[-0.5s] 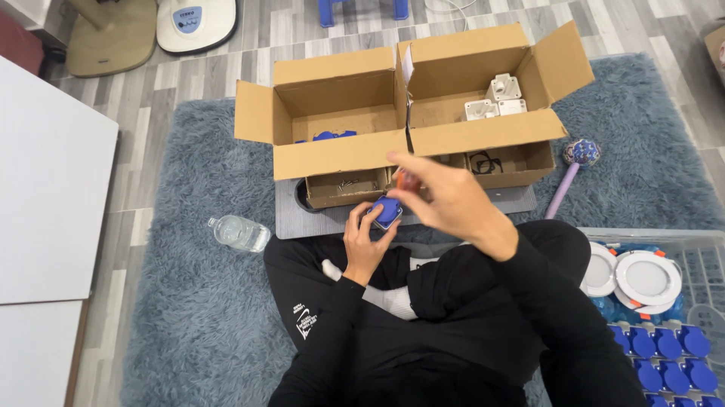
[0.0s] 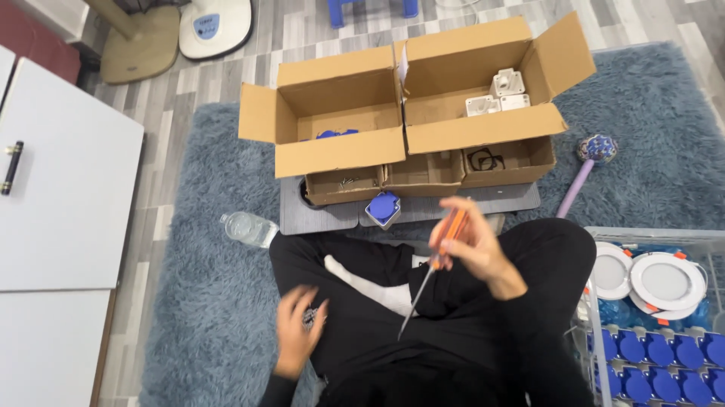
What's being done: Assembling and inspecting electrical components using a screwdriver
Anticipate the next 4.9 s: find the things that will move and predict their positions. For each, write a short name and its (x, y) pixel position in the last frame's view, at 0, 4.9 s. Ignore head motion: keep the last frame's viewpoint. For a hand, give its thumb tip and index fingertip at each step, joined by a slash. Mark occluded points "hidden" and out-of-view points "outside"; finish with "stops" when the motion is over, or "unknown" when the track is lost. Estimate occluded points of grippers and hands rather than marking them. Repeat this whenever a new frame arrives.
orange-handled screwdriver: (437, 259) (450, 269)
right hand: (444, 244)/(444, 199) (466, 246)/(465, 208)

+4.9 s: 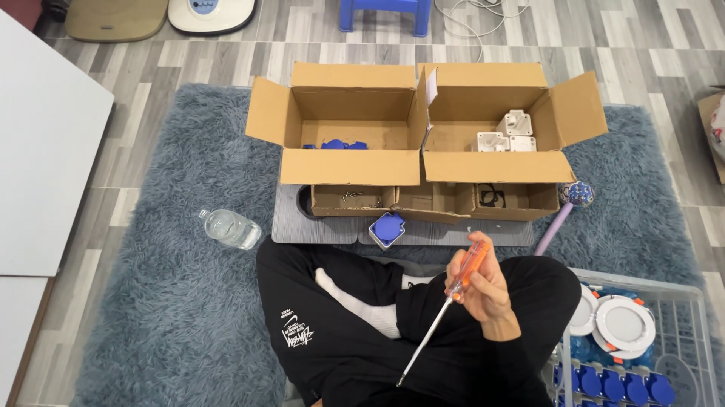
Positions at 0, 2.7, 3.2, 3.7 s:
orange-handled screwdriver: (452, 294) (410, 209) (428, 210) (455, 216)
right hand: (472, 272)/(472, 234) (407, 215)/(422, 198) (429, 216)/(460, 200) (473, 218)/(510, 206)

